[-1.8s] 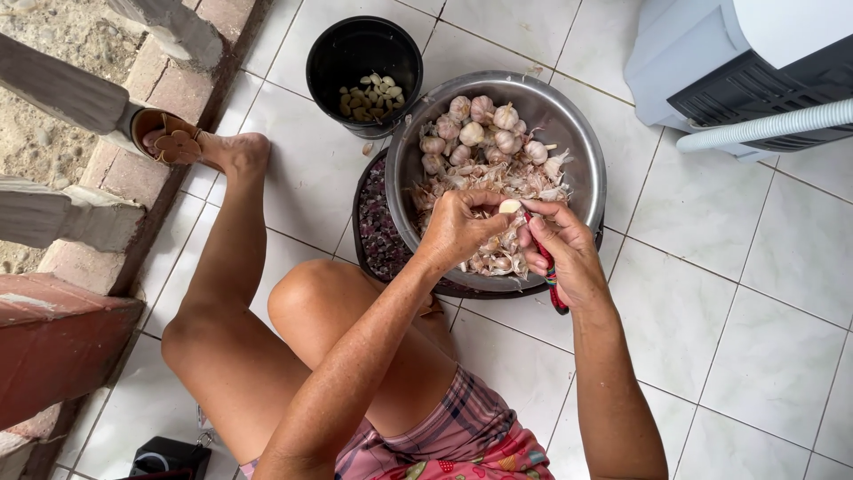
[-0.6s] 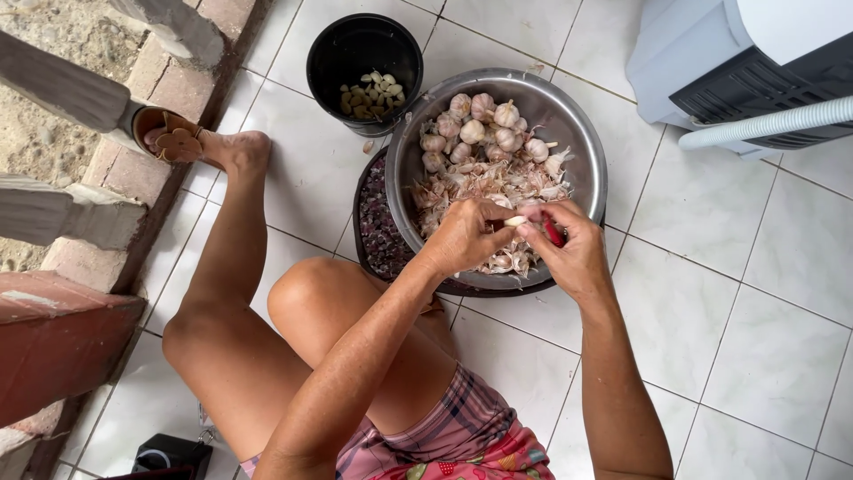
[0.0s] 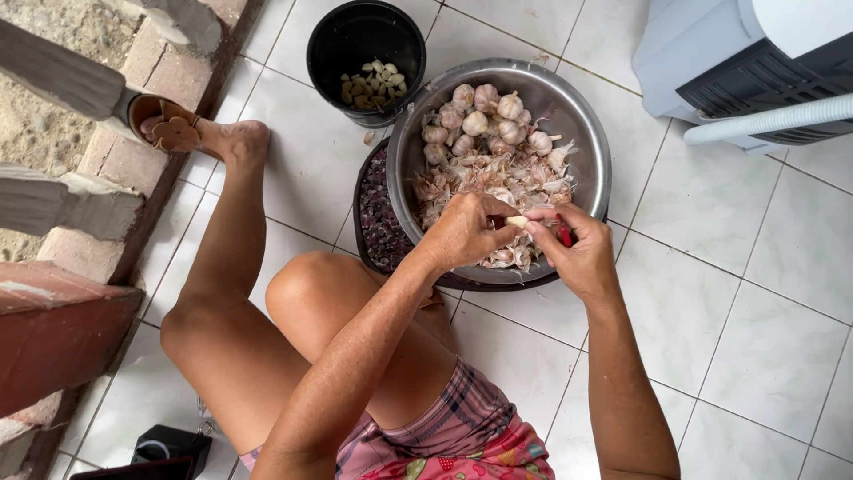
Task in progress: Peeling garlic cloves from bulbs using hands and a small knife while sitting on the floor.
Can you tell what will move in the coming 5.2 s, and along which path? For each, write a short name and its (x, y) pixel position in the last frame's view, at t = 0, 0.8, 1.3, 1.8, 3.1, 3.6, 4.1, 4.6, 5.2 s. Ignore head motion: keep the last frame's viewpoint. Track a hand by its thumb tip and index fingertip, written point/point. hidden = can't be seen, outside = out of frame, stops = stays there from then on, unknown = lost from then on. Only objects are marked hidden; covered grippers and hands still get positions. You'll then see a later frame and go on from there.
plump garlic clove: (517, 220) (515, 215) (510, 220) (517, 212) (514, 200) (516, 202) (511, 193) (522, 204) (520, 204)
left hand: (513, 234)/(515, 222) (512, 225)/(515, 215) (507, 237)/(509, 231) (513, 220)/(520, 209) (514, 213)/(520, 196) (511, 209)/(509, 194) (504, 200)/(499, 194) (519, 216)/(513, 202) (515, 217)/(512, 203)
right hand: (530, 226)/(531, 217) (529, 222)/(530, 212) (526, 231)/(525, 228) (527, 224)/(526, 221) (551, 221)/(550, 212) (528, 215)/(538, 201) (537, 220)/(540, 216) (537, 212)/(541, 205) (541, 218)/(539, 211)

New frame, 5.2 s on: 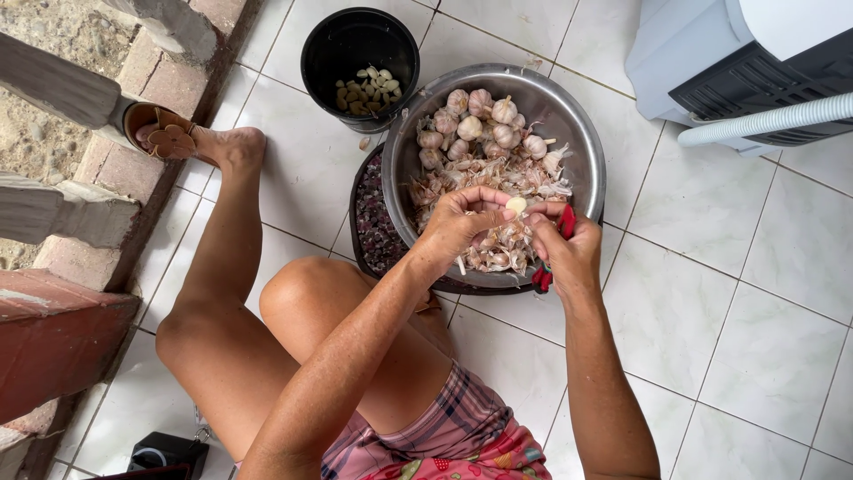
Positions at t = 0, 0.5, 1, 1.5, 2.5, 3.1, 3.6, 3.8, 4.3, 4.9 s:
small red-handled knife: (558, 243) (564, 224) (561, 229) (566, 242) (554, 253) (548, 219) (563, 232) (557, 234) hidden hidden
plump garlic clove: (514, 205) (520, 209) (517, 210) (518, 208) (384, 77) hidden hidden hidden hidden hidden
left hand: (510, 218)/(506, 204) (514, 221)/(511, 205) (513, 222)/(511, 210) (513, 220)/(510, 211) (394, 122)/(412, 134) (502, 214)/(513, 186) (501, 212)/(511, 199) (513, 210)/(513, 203) (498, 187)/(496, 186) (501, 190)/(502, 188)
right hand: (536, 220)/(534, 213) (534, 218)/(536, 213) (534, 212)/(536, 209) (546, 211)/(544, 199) (535, 232)/(532, 214) (516, 207)/(521, 196) (542, 202)/(542, 183) (524, 213)/(539, 193) (524, 214)/(520, 182) (514, 212)/(515, 187)

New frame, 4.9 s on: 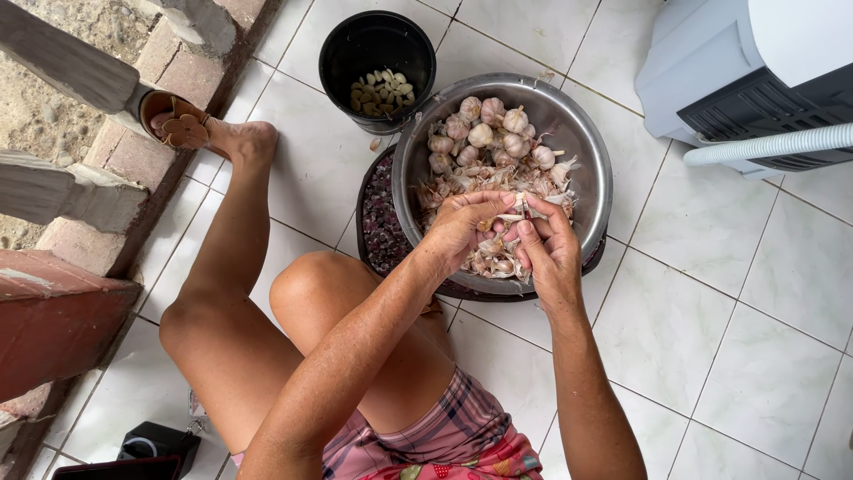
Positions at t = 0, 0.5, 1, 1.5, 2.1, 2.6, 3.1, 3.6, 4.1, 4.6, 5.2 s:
small red-handled knife: hidden (534, 261) (554, 256) (543, 263) (557, 249) (555, 249) (567, 233) (563, 231) (556, 247) (566, 250) (573, 236)
small garlic clove: (520, 200) (518, 202) (515, 204) (500, 176) (529, 219) (528, 219) (528, 221) (531, 222) (533, 222) (521, 208) (535, 225)
left hand: (513, 199)/(513, 197) (513, 197)/(511, 196) (522, 214)/(519, 194) (507, 187)/(501, 180) (522, 222)/(527, 212) (525, 222)/(528, 213) (523, 223)/(523, 217) (522, 231)/(529, 220) (528, 219)/(525, 212) (515, 220)/(523, 192) (522, 238)/(525, 220)
right hand: (525, 222)/(526, 197) (539, 218)/(530, 199) (566, 215)/(558, 195) (552, 224)/(542, 203) (534, 218)/(537, 212) (536, 228)/(535, 216) (530, 225)/(537, 211) (536, 231)/(535, 225) (541, 227)/(543, 224) (548, 224)/(545, 214) (545, 228)/(546, 221)

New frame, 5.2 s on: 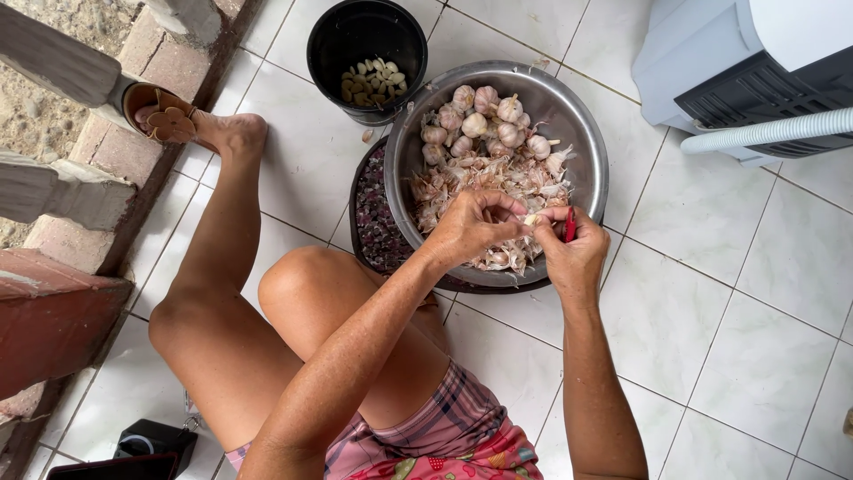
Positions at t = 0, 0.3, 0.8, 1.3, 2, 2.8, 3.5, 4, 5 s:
small red-handled knife: (569, 229) (554, 249) (552, 253) (552, 237) (550, 204) (535, 257) (546, 243) (564, 280) (534, 289)
small garlic clove: (530, 219) (525, 218) (518, 204) hidden hidden hidden hidden hidden hidden
yellowish garlic clove: hidden hidden hidden (517, 213) (501, 192) (548, 204) (505, 209) stops
left hand: (518, 232)/(521, 214) (514, 220)/(520, 214) (512, 198)/(517, 198) (502, 205)/(512, 198) (501, 209)/(511, 180) (481, 177)/(479, 163) (506, 222)/(507, 216) (500, 219)/(501, 209) (499, 219)/(508, 211)
right hand: (540, 221)/(542, 215) (537, 224)/(538, 218) (563, 213)/(559, 208) (522, 216)/(528, 209) (517, 185)/(521, 177) (563, 205)/(553, 210) (520, 211)/(539, 187) (551, 203)/(552, 191) (520, 216)/(516, 206)

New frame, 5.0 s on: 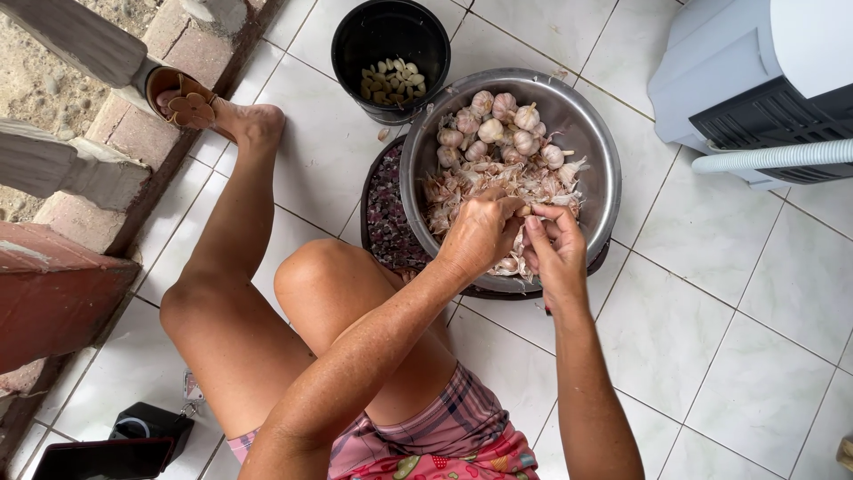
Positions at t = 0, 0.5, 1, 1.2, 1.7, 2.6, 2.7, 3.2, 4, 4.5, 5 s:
small red-handled knife: (545, 291) (560, 259) (539, 264) (544, 283) (562, 264) (557, 261) (556, 261) (588, 266) (557, 303) (547, 271) (548, 276)
yellowish garlic clove: (524, 211) (526, 211) (519, 195) (521, 194) (522, 201) (534, 209) (534, 205) (520, 202) (516, 187) (526, 191) (530, 195)
left hand: (514, 220)/(525, 212) (521, 211)/(523, 210) (517, 204)/(518, 188) (521, 205)/(522, 187) (512, 209)/(522, 199) (526, 221)/(530, 207) (525, 213)/(529, 203) (521, 215)/(523, 195) (520, 195)/(515, 159) (526, 195)/(521, 178) (533, 204)/(526, 187)
right hand: (535, 217)/(531, 207) (570, 209)/(558, 201) (537, 221)/(534, 194) (535, 223)/(533, 197) (559, 218)/(559, 185) (562, 218)/(549, 202) (561, 217)/(548, 201) (599, 211)/(597, 188) (552, 222)/(571, 204) (546, 220)/(545, 191) (545, 217)/(543, 188)

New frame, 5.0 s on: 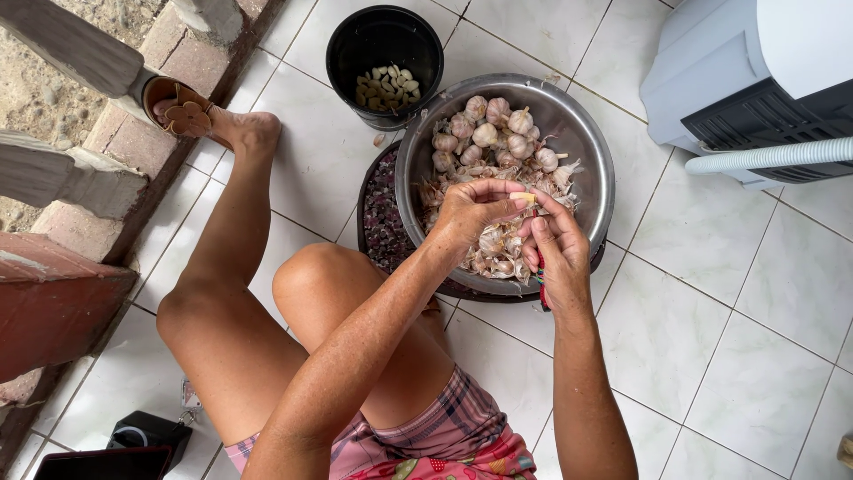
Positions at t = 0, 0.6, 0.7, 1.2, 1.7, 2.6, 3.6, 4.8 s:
small red-handled knife: (542, 277) (541, 277) (540, 276) (542, 258) (552, 259) (541, 270) (541, 263) (548, 259)
left hand: (526, 206)/(519, 189) (529, 207)/(523, 191) (529, 207)/(523, 191) (529, 210)/(527, 192) (519, 197)/(520, 180) (533, 222)/(528, 200) stops
right hand: (538, 219)/(536, 191) (542, 221)/(540, 191) (541, 222)/(541, 192) (551, 218)/(542, 195) (579, 213)/(563, 205) (557, 224)/(540, 203) (559, 220)/(551, 202) (543, 217)/(541, 211)

